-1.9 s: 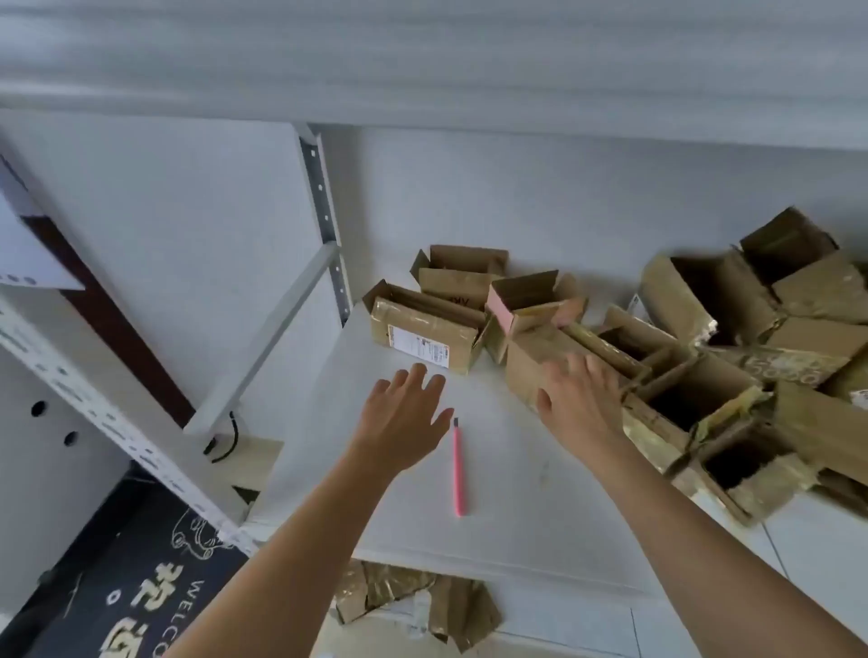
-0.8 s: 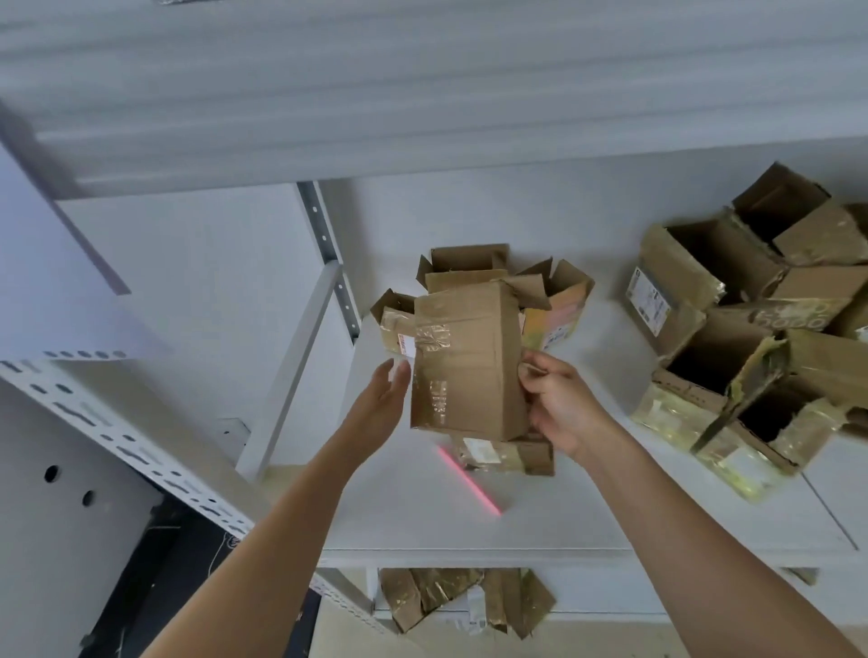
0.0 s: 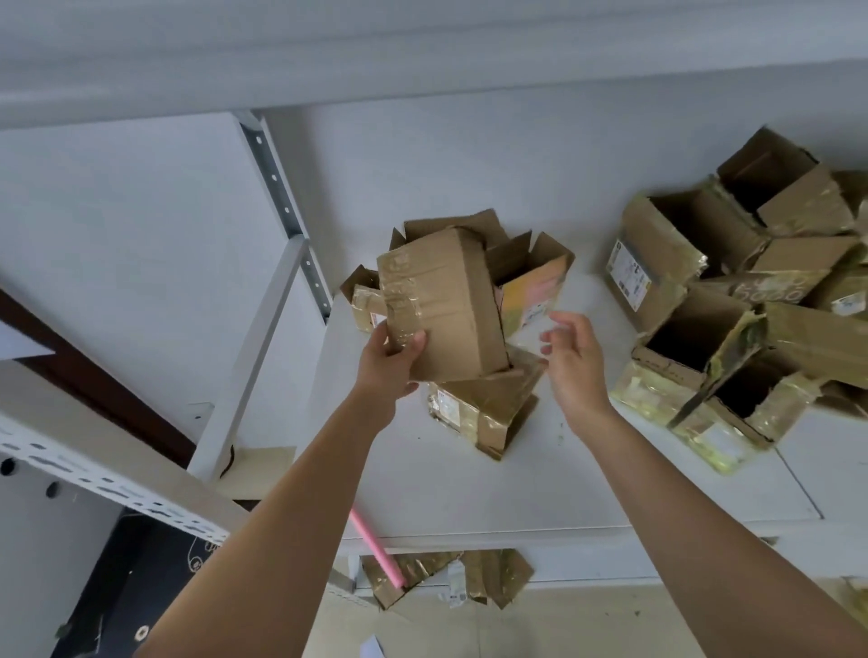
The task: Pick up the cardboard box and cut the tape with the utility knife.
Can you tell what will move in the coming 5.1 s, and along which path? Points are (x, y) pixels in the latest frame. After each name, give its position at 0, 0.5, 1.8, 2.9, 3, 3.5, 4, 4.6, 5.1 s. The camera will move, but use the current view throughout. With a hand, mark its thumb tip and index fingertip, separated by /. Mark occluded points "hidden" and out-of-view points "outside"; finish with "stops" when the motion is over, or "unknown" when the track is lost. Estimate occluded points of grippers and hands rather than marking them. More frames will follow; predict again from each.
pink utility knife: (374, 544) (374, 544) (374, 544) (371, 549) (372, 542) (463, 387) (471, 350) (481, 391) (500, 419)
plain brown cardboard box with small label: (442, 307) (412, 302) (559, 363) stops
heavily taped cardboard box: (484, 406) (492, 391) (447, 399) (450, 405) (450, 405) (450, 405) (458, 408) (475, 437) (476, 439)
left hand: (422, 332)/(409, 320) (398, 334)/(384, 334) (429, 404)/(420, 399) (335, 495)/(315, 448) (333, 497)/(312, 451) (388, 390)/(369, 351) (439, 384)/(430, 378) (456, 427)/(445, 419) (459, 425)/(448, 422)
right hand: (549, 329)/(544, 314) (498, 409)/(506, 380) (465, 368)/(475, 343) (391, 563)/(375, 549) (402, 568)/(383, 548) (451, 365)/(452, 352) (464, 348)/(460, 341) (472, 386)/(473, 389) (480, 413)/(490, 427)

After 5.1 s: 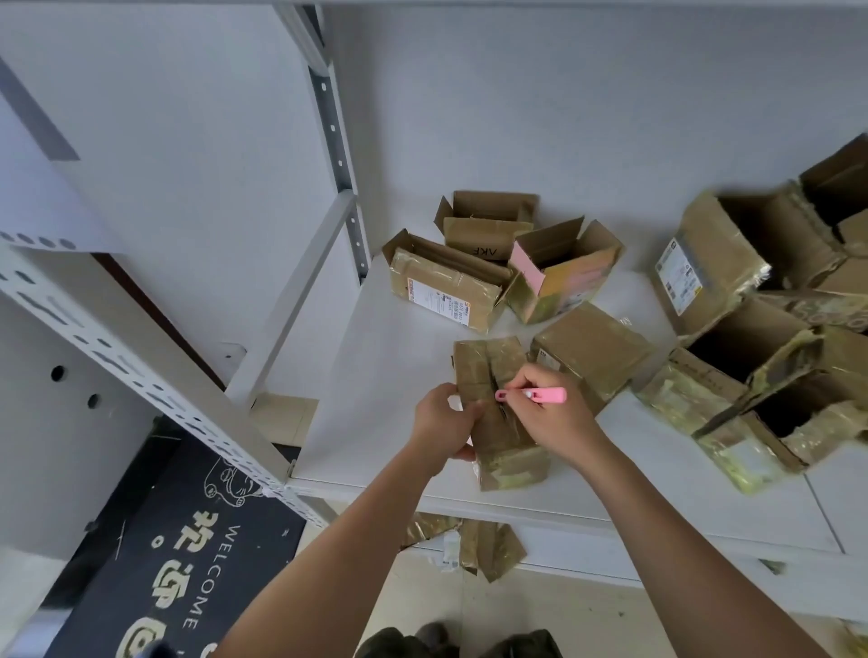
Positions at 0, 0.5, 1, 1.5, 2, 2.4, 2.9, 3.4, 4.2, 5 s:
pink utility knife: (530, 395) (577, 460) (620, 459) (633, 418) (625, 417) (627, 415) (627, 435) (642, 462) (607, 384) (579, 390)
heavily taped cardboard box: (499, 414) (504, 412) (515, 400) (494, 385) (494, 387) (493, 386) (494, 386) (494, 386) (480, 404) (445, 404)
left hand: (482, 399)/(472, 394) (479, 398)/(472, 394) (502, 388)/(509, 362) (509, 394)/(510, 355) (521, 411)/(513, 361) (519, 411)/(512, 359) (518, 413)/(512, 361) (518, 412)/(513, 360) (465, 379)/(457, 326) (484, 422)/(482, 358)
right hand: (506, 390)/(515, 404) (538, 446)/(552, 465) (590, 432)/(585, 427) (600, 392)/(593, 387) (584, 389)/(581, 396) (581, 391)/(579, 399) (576, 413)/(579, 423) (581, 437)/(587, 448) (564, 367)/(562, 364) (524, 382)/(525, 387)

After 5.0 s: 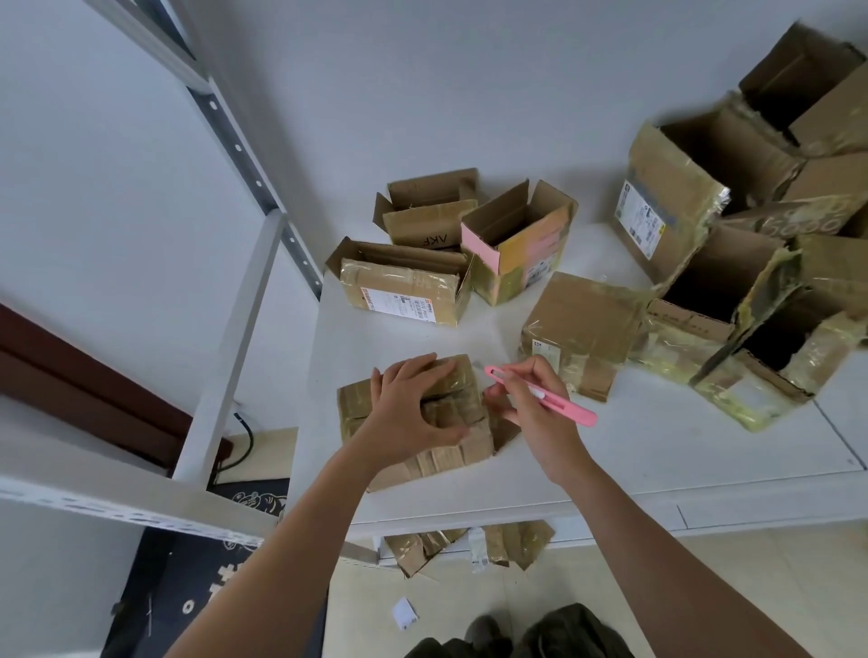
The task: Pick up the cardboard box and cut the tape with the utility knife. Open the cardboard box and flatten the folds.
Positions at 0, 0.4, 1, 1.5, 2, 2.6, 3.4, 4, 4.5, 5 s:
pink utility knife: (538, 395) (520, 395) (549, 435) (569, 428) (497, 450) (490, 493) stops
heavily taped cardboard box: (419, 421) (419, 421) (419, 421) (423, 413) (417, 420) (429, 420) (430, 424) (437, 375) (442, 384) (429, 389)
left hand: (467, 427)/(452, 358) (467, 427)/(452, 359) (468, 425)/(453, 360) (459, 373)/(429, 336) (405, 386)/(373, 407) (405, 401)/(398, 407) (403, 407)/(397, 407) (417, 366)/(405, 348) (435, 358)/(416, 342) (387, 363)/(389, 348)
right hand: (499, 375)/(500, 381) (495, 372)/(497, 382) (514, 409)/(520, 422) (537, 376)/(534, 380) (516, 411)/(508, 394) (413, 395)/(435, 368) (441, 381)/(438, 390) (435, 337)/(463, 294) (451, 345)/(473, 314) (470, 359)/(444, 318)

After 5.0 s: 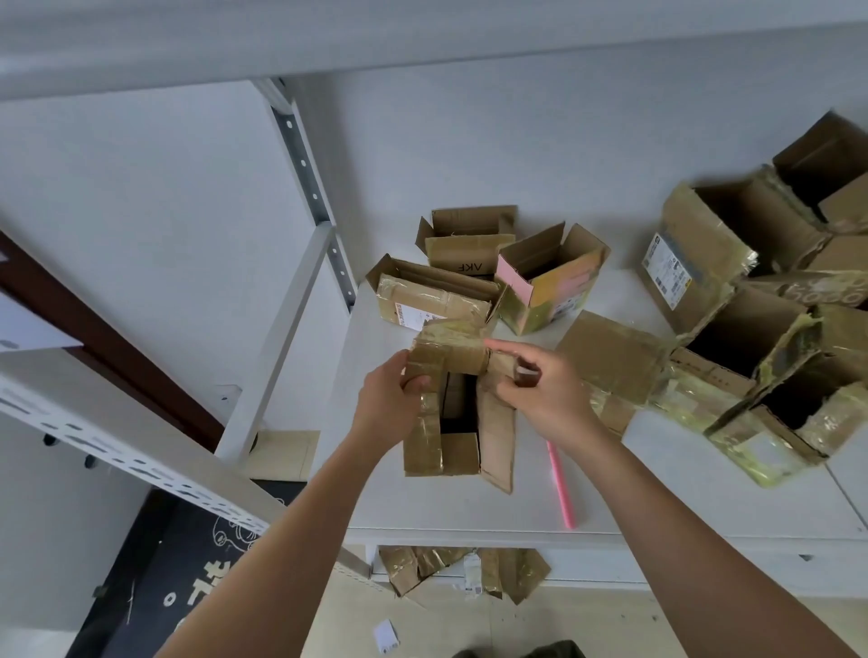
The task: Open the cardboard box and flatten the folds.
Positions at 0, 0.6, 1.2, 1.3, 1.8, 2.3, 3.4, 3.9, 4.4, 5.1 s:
heavily taped cardboard box: (458, 406) (459, 402) (466, 405) (465, 405) (470, 402) (445, 408) (436, 404) (466, 434) (462, 433) (446, 420)
left hand: (421, 376)/(423, 363) (424, 368)/(418, 338) (442, 384)/(434, 343) (440, 384)/(435, 342) (463, 412)/(444, 339) (438, 412)/(402, 370) (391, 394)/(408, 377) (427, 398)/(407, 408) (426, 387)/(425, 390) (409, 401)/(365, 372)
right hand: (501, 382)/(483, 341) (502, 368)/(485, 332) (506, 382)/(499, 342) (508, 383)/(499, 344) (510, 378)/(507, 336) (450, 438)/(460, 391) (449, 429)/(459, 396) (492, 416)/(521, 398) (513, 406)/(512, 364) (522, 393)/(514, 347)

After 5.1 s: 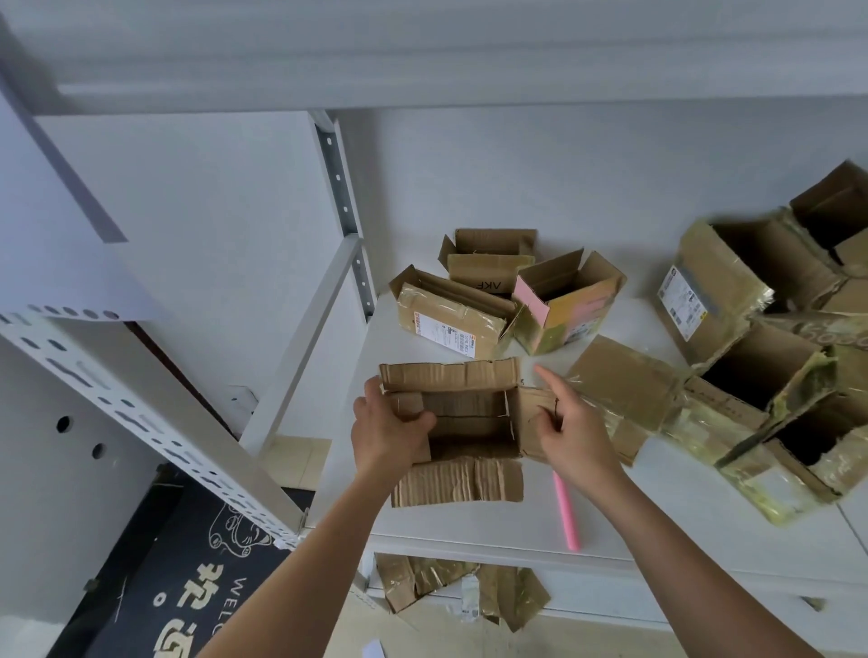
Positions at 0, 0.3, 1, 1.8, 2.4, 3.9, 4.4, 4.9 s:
heavily taped cardboard box: (461, 431) (466, 433) (460, 420) (459, 385) (469, 381) (453, 407) (446, 432) (437, 438)
left hand: (426, 410)/(384, 379) (361, 396)/(390, 399) (405, 385)/(395, 378) (362, 393)/(359, 316) (394, 378)/(405, 340) (415, 408)/(376, 394) (424, 455)/(408, 406) (423, 481)/(417, 430)
right hand: (537, 410)/(532, 364) (555, 410)/(520, 382) (527, 362)/(517, 371) (536, 402)/(550, 350) (544, 397)/(551, 344) (506, 407)/(527, 384) (505, 448)/(506, 396) (467, 477)/(470, 421)

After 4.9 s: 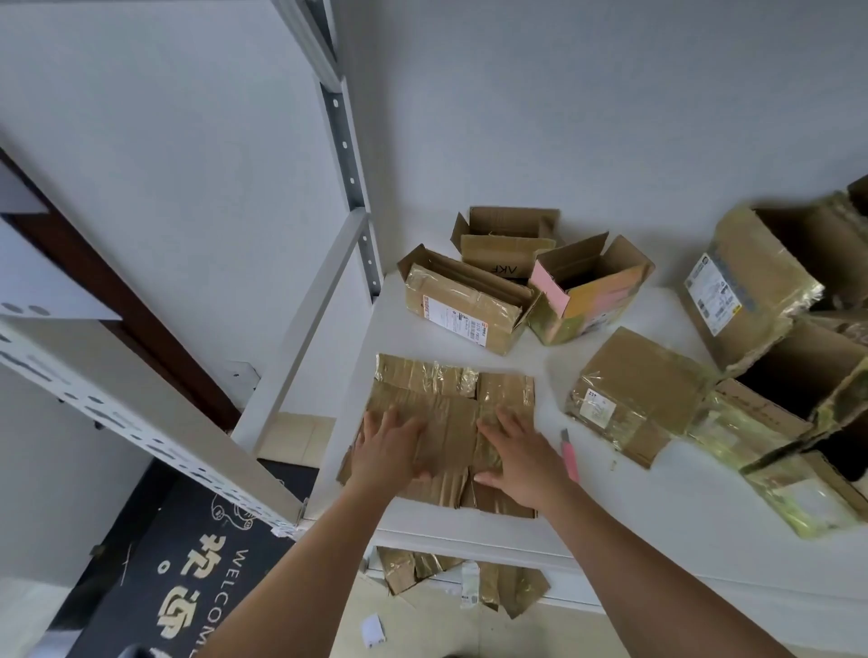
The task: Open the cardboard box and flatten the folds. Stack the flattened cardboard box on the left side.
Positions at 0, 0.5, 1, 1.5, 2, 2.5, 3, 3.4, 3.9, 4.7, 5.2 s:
heavily taped cardboard box: (445, 434) (443, 431) (440, 425) (425, 424) (422, 423) (434, 424) (434, 424) (434, 424) (448, 419) (434, 441) (434, 441)
long open cardboard box with white label: (465, 301) (465, 301) (465, 301) (465, 301) (465, 301) (464, 300) (466, 282) (488, 257) (476, 262) (446, 324) (474, 361)
open cardboard box with pink flaps: (589, 289) (589, 289) (589, 289) (589, 289) (589, 289) (589, 289) (589, 289) (589, 289) (589, 289) (589, 289) (575, 306)
left hand: (428, 474)/(423, 420) (443, 491)/(451, 441) (411, 445)/(404, 416) (419, 412)/(401, 377) (420, 410)/(395, 377) (428, 341)/(411, 314) (417, 353)/(399, 324) (420, 357)/(401, 334) (436, 415)/(435, 390) (399, 307)/(344, 309) (449, 372)/(456, 372)
right hand: (474, 472)/(479, 413) (483, 479)/(475, 432) (452, 468)/(455, 430) (445, 423)/(454, 381) (442, 421)/(446, 383) (483, 317)/(479, 283) (481, 316)/(465, 261) (518, 300)/(493, 245) (506, 284)/(483, 238) (484, 334)/(471, 304) (553, 341)/(554, 346)

